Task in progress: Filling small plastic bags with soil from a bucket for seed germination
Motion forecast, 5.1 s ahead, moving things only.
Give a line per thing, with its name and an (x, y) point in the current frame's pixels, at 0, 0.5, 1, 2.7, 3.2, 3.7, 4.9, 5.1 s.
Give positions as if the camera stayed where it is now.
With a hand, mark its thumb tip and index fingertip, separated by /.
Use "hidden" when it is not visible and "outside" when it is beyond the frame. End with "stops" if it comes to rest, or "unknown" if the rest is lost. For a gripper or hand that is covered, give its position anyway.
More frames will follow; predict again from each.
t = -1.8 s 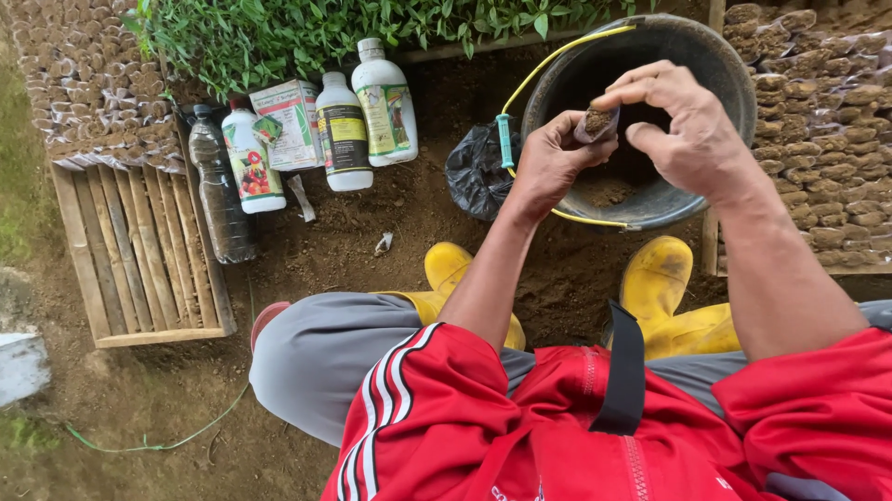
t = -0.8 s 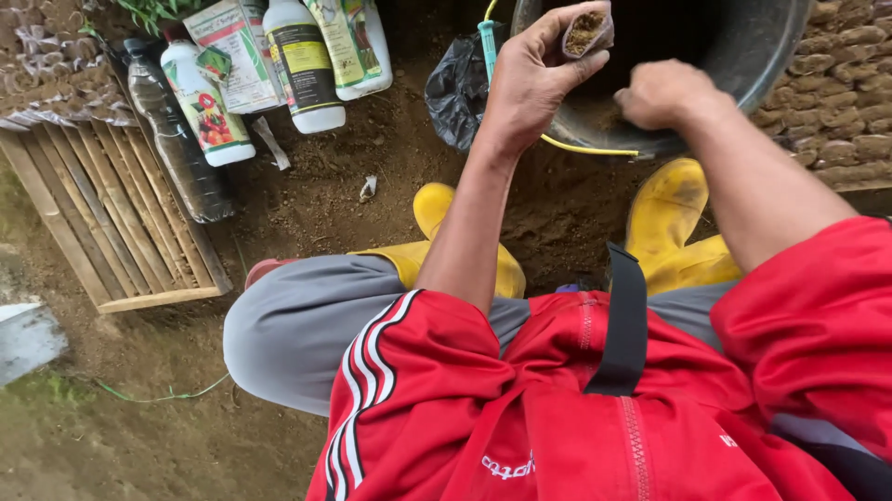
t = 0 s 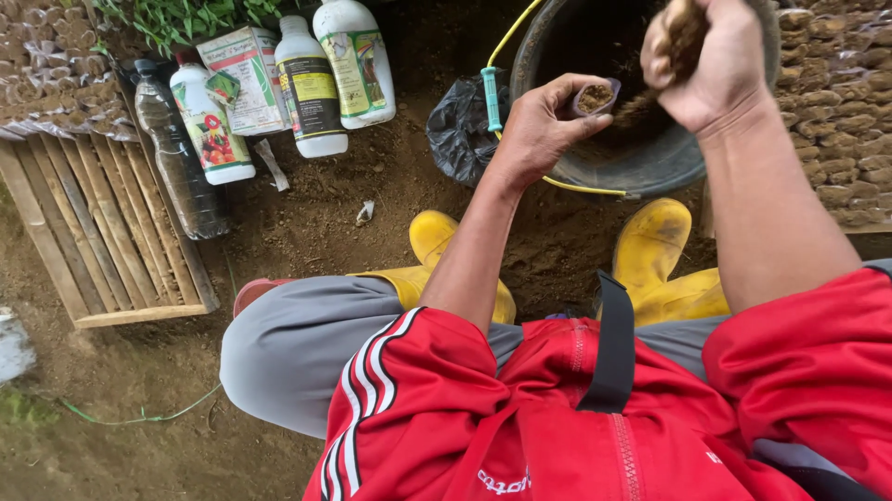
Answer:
left hand: (612, 121)/(613, 86) (623, 127)/(619, 102) (613, 115)/(622, 76) (617, 122)/(607, 83) (621, 120)/(617, 84) (557, 109)/(573, 88) (515, 106)/(523, 77) (513, 111)/(521, 79)
right hand: outside/(681, 28) outside/(651, 50) (662, 51)/(596, 82) outside outside (639, 66)/(610, 68) (635, 72)/(625, 70) (630, 105)/(642, 93)

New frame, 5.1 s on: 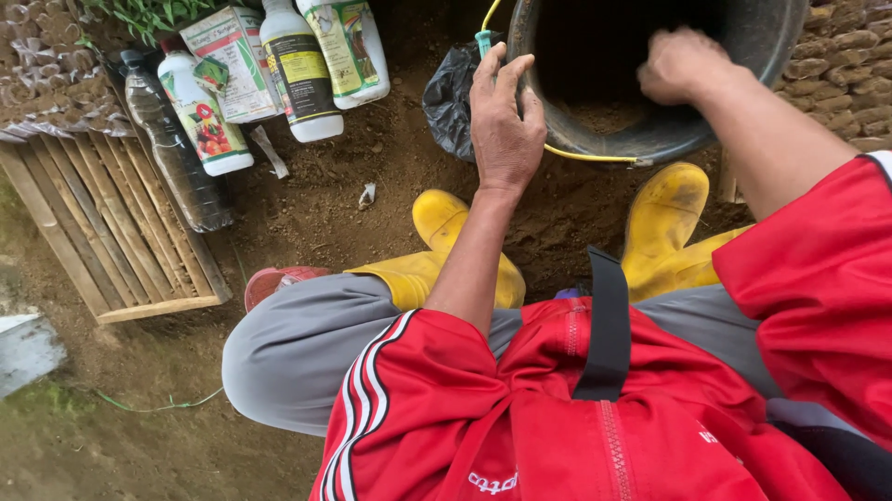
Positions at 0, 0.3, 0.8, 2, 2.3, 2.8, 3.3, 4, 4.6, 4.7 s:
small clear plastic seedling bag: hidden hidden hidden hidden hidden hidden hidden (514, 26) (631, 27) (647, 14)
small clear plastic seedling bag: hidden hidden hidden hidden hidden hidden hidden hidden (571, 48) (581, 63)
crumpled black plastic bag: (452, 103) (452, 103) (452, 103) (469, 111) (475, 97) (471, 100) (462, 83) (450, 158) stops
left hand: (522, 94)/(530, 59) (522, 93)/(530, 60) (523, 90)/(532, 57) (470, 156)/(468, 143) (464, 136)/(449, 141) (430, 99)/(431, 90) (488, 99)/(482, 79) (504, 39)/(500, 33) (556, 69)/(551, 46) (558, 68)/(544, 17)
right hand: (648, 75)/(660, 61) (617, 101)/(638, 98) (580, 112)/(587, 102) (588, 107)/(586, 83) (598, 101)/(595, 96) (603, 83)/(608, 82) (605, 70)/(600, 73) (615, 47)/(596, 30) (637, 22)/(633, 34) (647, 18)/(647, 30)

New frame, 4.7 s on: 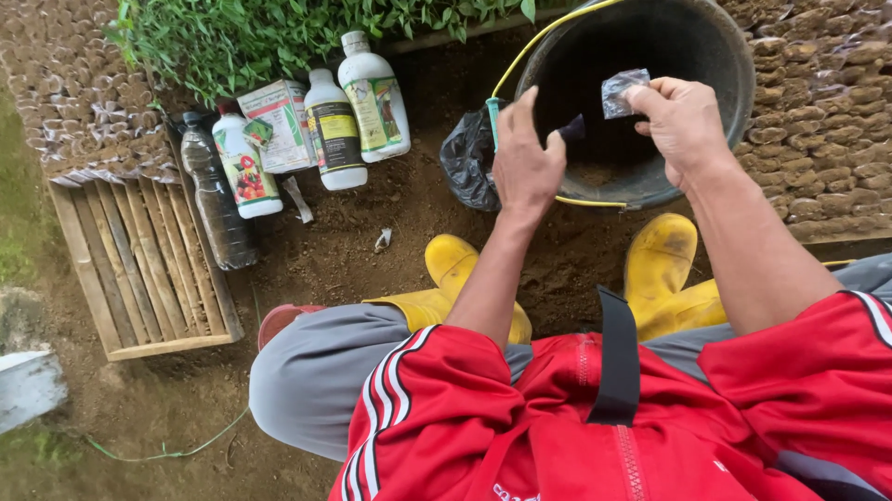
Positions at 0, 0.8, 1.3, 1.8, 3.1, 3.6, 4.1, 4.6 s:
small clear plastic seedling bag: (624, 93) (602, 95) (595, 99) (601, 100) (599, 96) (568, 110) (567, 85) (562, 112)
left hand: (554, 133)/(542, 95) (585, 106)/(584, 105) (588, 107)/(585, 101) (588, 111)/(593, 92) (585, 129)/(597, 89) (555, 140)/(571, 109) (552, 132)/(573, 84) (548, 150)/(569, 114)
right hand: (625, 96)/(625, 105) (619, 106)/(601, 81) (596, 106)/(597, 99) (612, 94)/(608, 97) (611, 91)/(621, 96) (588, 150)/(616, 145) (564, 139)/(579, 157) (578, 110)/(571, 120)

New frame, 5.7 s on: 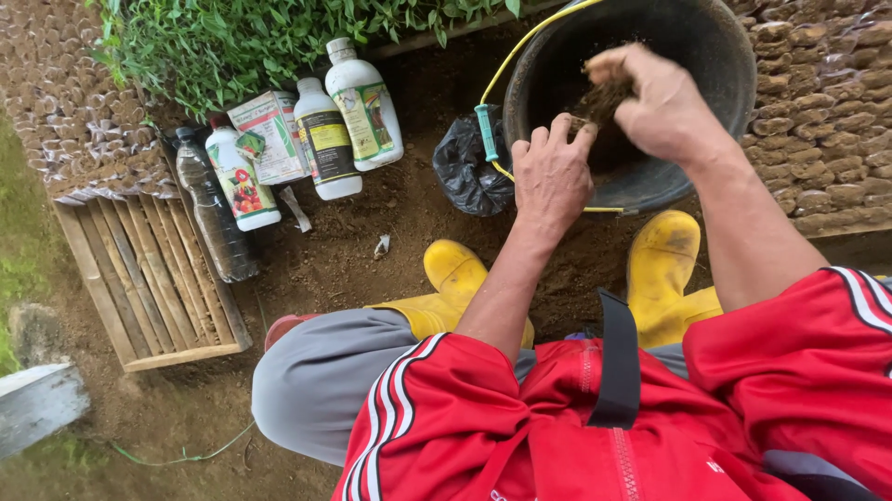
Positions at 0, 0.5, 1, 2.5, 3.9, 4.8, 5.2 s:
small clear plastic seedling bag: (580, 125) (585, 118) (571, 120) (582, 130) (578, 137) (599, 140) (604, 140)
left hand: (569, 156)/(587, 134) (566, 149)/(568, 101) (591, 143)/(585, 116) (599, 151)/(595, 120) (614, 155)/(596, 130) (617, 167)/(616, 124) (627, 161)/(617, 129)
right hand: (628, 118)/(587, 76) (578, 128)/(570, 113) (605, 126)/(597, 115) (658, 50)/(653, 88) (669, 10)/(660, 64) (645, 7)/(637, 64) (641, 16)/(635, 77)

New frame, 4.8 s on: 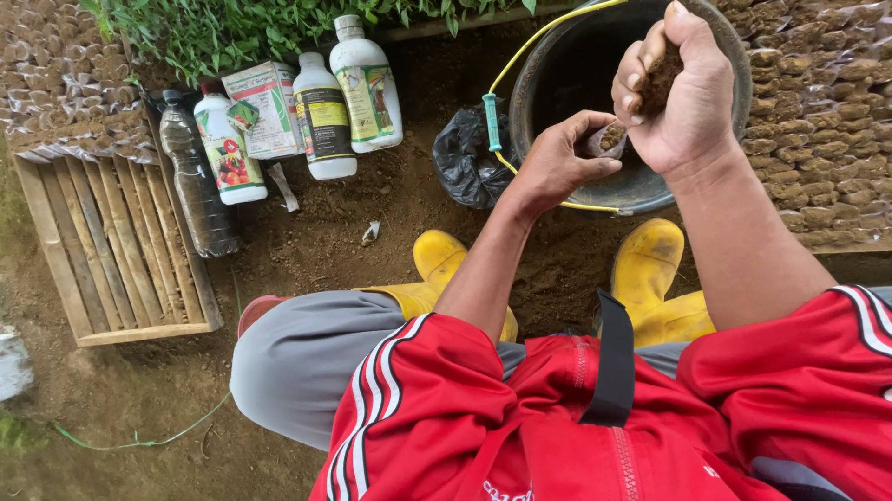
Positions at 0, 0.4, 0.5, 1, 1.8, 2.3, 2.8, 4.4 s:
small clear plastic seedling bag: (605, 141) (611, 140) (612, 139) (617, 139) (620, 135) (605, 120) (595, 117) outside
left hand: (619, 169)/(622, 127) (631, 162)/(625, 131) (632, 163)/(628, 129) (636, 162)/(631, 134) (641, 159)/(635, 126) (627, 144)/(619, 102) (618, 144)/(609, 102) (608, 151)/(601, 118)
right hand: (671, 8)/(657, 63) (667, 16)/(654, 75) (666, 17)/(654, 78) (667, 12)/(655, 80) (669, 18)/(653, 84) (639, 85)/(607, 107) (626, 117)/(611, 106) outside

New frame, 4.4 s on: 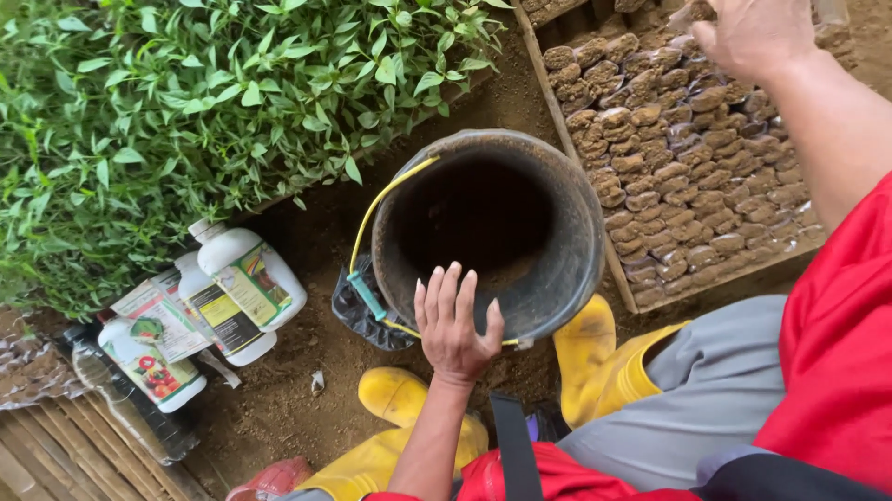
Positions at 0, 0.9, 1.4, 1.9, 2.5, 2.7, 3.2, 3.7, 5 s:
small clear plastic seedling bag: hidden hidden hidden hidden (461, 269) (458, 286) (457, 280) (460, 284) (422, 261)
left hand: (493, 301)/(473, 273) (484, 310)/(473, 285) (358, 322)/(356, 309) (350, 328)/(339, 315) (453, 292)/(460, 270) (448, 295)/(454, 285) (456, 301)/(458, 290) (456, 311)/(457, 277) (440, 299)/(425, 257)
right hand: (690, 25)/outside (637, 106)/(626, 94) (519, 260)/(497, 241) (478, 226)/(490, 221) (473, 261)/(464, 269) (471, 280)/(459, 287) (481, 276)/(467, 281) (477, 278)/(468, 282) (493, 258)/(516, 257)

